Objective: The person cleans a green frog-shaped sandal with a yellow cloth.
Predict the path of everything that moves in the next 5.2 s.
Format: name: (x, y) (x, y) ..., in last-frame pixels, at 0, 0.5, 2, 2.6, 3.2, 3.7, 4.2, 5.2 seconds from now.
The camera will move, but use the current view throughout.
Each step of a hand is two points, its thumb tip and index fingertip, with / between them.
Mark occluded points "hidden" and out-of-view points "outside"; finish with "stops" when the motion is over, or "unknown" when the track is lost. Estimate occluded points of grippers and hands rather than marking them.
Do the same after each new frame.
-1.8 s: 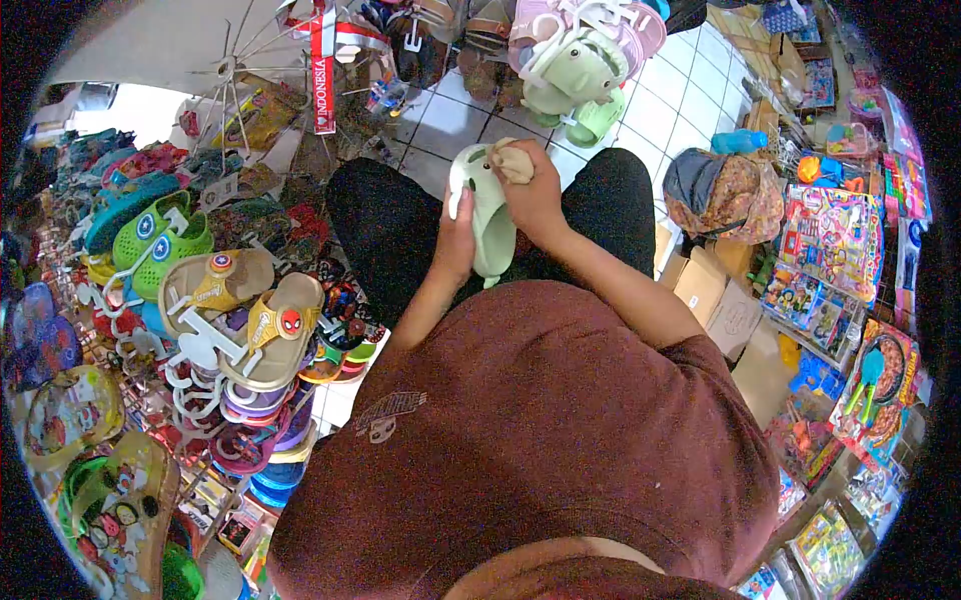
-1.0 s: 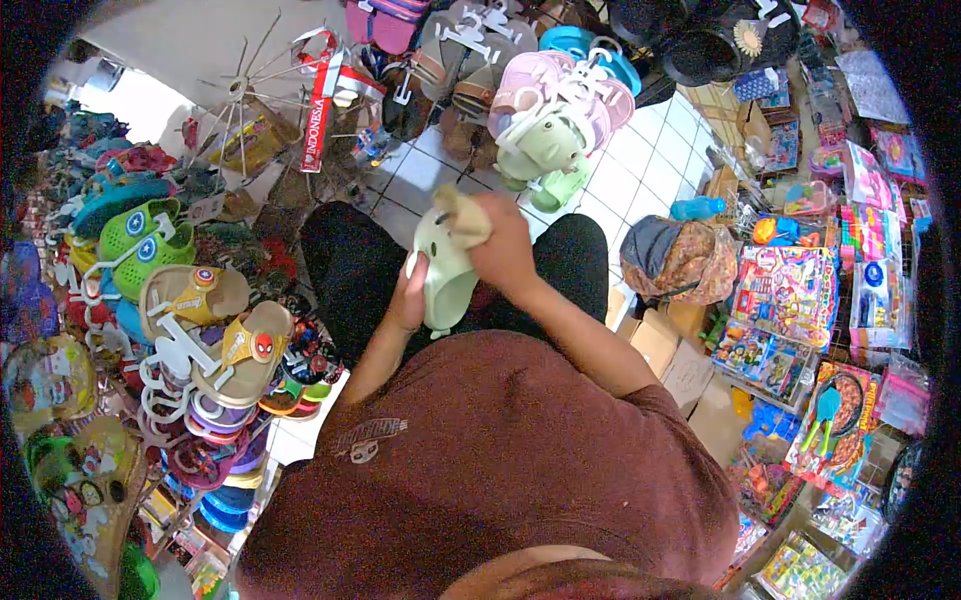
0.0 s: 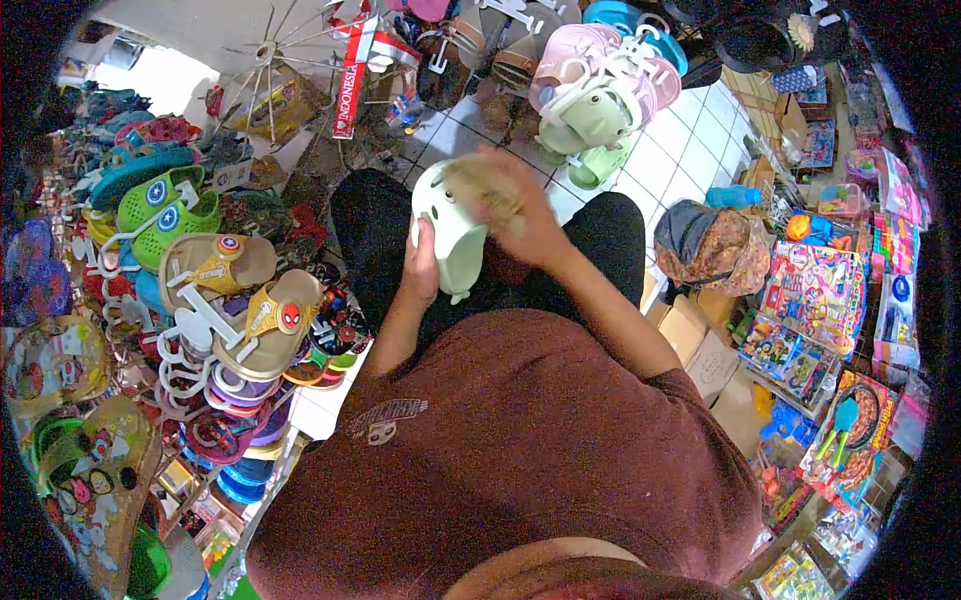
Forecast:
light green animal-shaped sandal: (452, 228) (458, 226) (464, 248) (474, 246) (449, 223) (415, 184) (407, 153) (415, 161)
yellow cloth: (483, 190) (505, 162) (470, 197) (465, 193) (515, 213) (473, 221) (467, 213) (474, 232)
left hand: (422, 217)/(439, 200) (428, 217)/(446, 204) (475, 260)/(462, 217) (488, 270)/(468, 202) (440, 231)/(460, 209) (383, 195)/(428, 167) (363, 174)/(417, 133) (370, 182)/(426, 133)
right hand: (469, 209)/(478, 160) (483, 175)/(487, 151) (474, 235)/(443, 201) (474, 206)/(473, 179) (525, 177)/(494, 185) (483, 224)/(475, 193) (479, 238)/(459, 186) (484, 257)/(460, 218)

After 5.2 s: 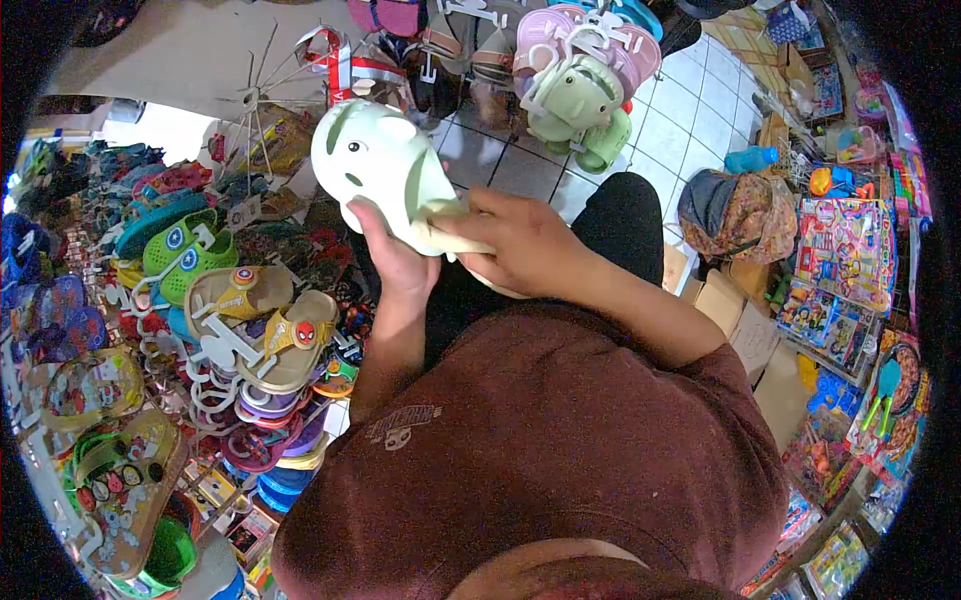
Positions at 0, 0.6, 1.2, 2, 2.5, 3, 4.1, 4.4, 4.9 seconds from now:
light green animal-shaped sandal: (387, 177) (412, 171) (432, 191) (409, 204) (403, 179) (372, 178) (413, 168) (401, 189) (454, 163)
yellow cloth: (453, 234) (477, 246) (501, 250) (415, 169) (454, 181) (445, 219) (551, 144) (456, 191) (572, 142)
left hand: (346, 205)/(397, 148) (420, 193)/(391, 163) (402, 226)/(411, 140) (342, 164)/(399, 130) (382, 166)/(375, 145) (322, 177)/(357, 145) (429, 189)/(369, 149) (444, 184)/(408, 157) (394, 169)/(364, 145)
right hand: (468, 256)/(436, 223) (457, 196)/(463, 182) (482, 233)/(467, 217) (438, 216)/(405, 170) (459, 218)/(431, 163) (450, 247)/(423, 198) (553, 185)/(536, 86) (448, 238)/(431, 150) (594, 96)/(558, 72)

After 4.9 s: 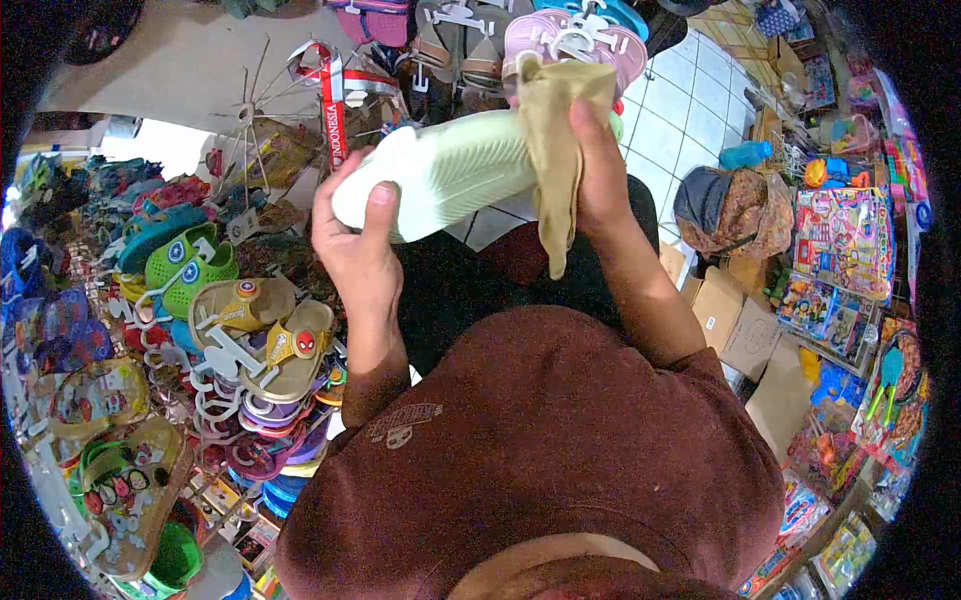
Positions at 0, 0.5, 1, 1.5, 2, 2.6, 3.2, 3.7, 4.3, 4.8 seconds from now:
light green animal-shaped sandal: (443, 172) (492, 215) (462, 171) (492, 188) (501, 223) (441, 229) (421, 215) (383, 214) (458, 243) (459, 256)
yellow cloth: (559, 147) (605, 125) (505, 157) (549, 148) (626, 136) (521, 250) (513, 249) (548, 265) (530, 201) (489, 247)
left hand: (385, 181)/(357, 158) (439, 260)/(481, 191) (507, 232)/(432, 153) (516, 255)/(457, 166) (483, 300)/(445, 196) (375, 229)/(396, 153) (349, 229)/(375, 129) (287, 218)/(353, 130) (409, 214)/(448, 195) (409, 238)/(452, 210)
right hand: (577, 101)/(543, 79) (660, 94)/(603, 46) (489, 183)/(486, 106) (544, 133)/(556, 73) (671, 86)/(601, 56) (505, 219)/(497, 153) (488, 221)/(479, 212) (535, 217)/(527, 207) (530, 175)/(528, 144) (494, 282)/(468, 234)

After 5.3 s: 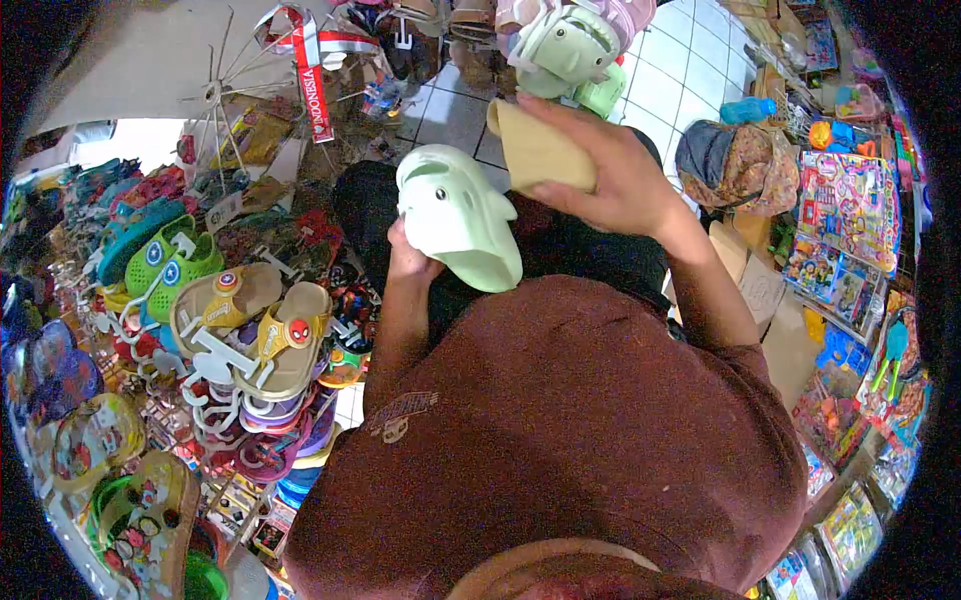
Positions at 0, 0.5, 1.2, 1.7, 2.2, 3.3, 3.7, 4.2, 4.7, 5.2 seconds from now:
light green animal-shaped sandal: (458, 216) (468, 237) (464, 223) (462, 222) (463, 247) (459, 231) (481, 199) (447, 147) (444, 160) (433, 148)
yellow cloth: (541, 148) (508, 195) (541, 225) (554, 208) (500, 213) (493, 200) (529, 168) (531, 151) (553, 144) (530, 171)
left hand: (401, 208)/(448, 174) (431, 227)/(465, 176) (406, 222)/(454, 183) (415, 235)/(451, 175) (516, 263)/(496, 202) (504, 250)/(474, 189) (499, 204)/(452, 172) (476, 165)/(473, 156) (463, 180)/(457, 171) (496, 205)/(468, 202)
right hand: (539, 187)/(526, 99) (512, 248)/(488, 145) (548, 261)/(515, 186) (558, 249)/(525, 155) (503, 237)/(465, 159) (481, 222)/(462, 160) (503, 154)/(505, 143) (514, 126)/(520, 97) (571, 85)/(524, 85) (497, 162)/(486, 122)

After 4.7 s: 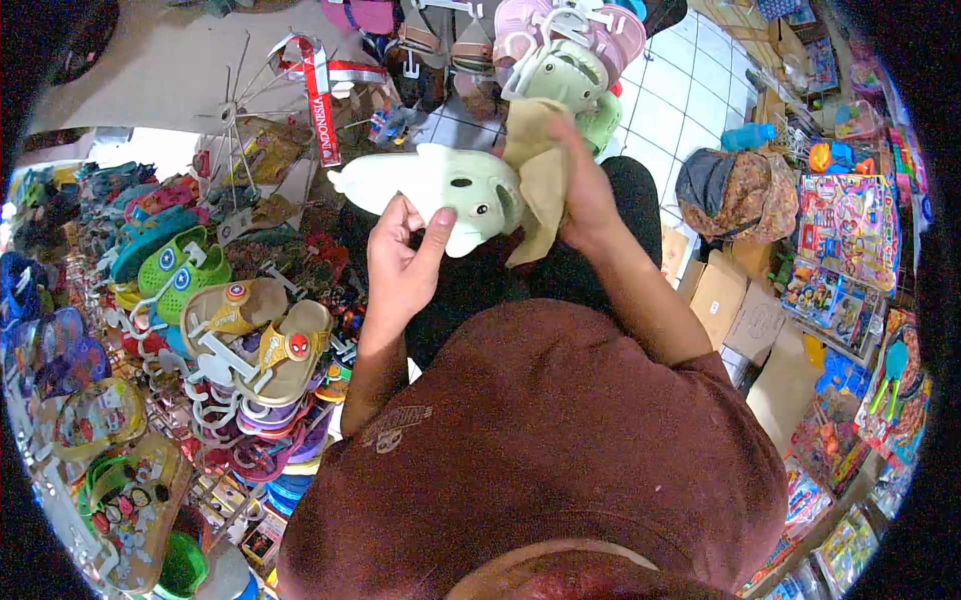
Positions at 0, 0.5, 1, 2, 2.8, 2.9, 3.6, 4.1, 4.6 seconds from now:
light green animal-shaped sandal: (432, 192) (420, 182) (416, 189) (432, 206) (494, 207) (493, 214) (473, 248) (495, 271) (504, 285)
yellow cloth: (536, 177) (508, 203) (539, 182) (541, 182) (547, 205) (548, 206) (538, 190) (586, 142) (529, 147)
left hand: (449, 211)/(445, 202) (476, 235)/(451, 232) (422, 227)/(415, 215) (439, 262)/(422, 241) (439, 197)/(465, 195) (440, 204)/(466, 197) (400, 228)/(452, 215) (427, 255)/(496, 220) (443, 254)/(495, 219)
right hand: (552, 120)/(511, 120) (475, 196)/(471, 157) (523, 181)/(501, 134) (564, 147)/(520, 141) (533, 160)/(500, 159) (531, 160)/(502, 157) (515, 191)/(515, 144) (629, 124)/(553, 78) (519, 113)/(482, 110)

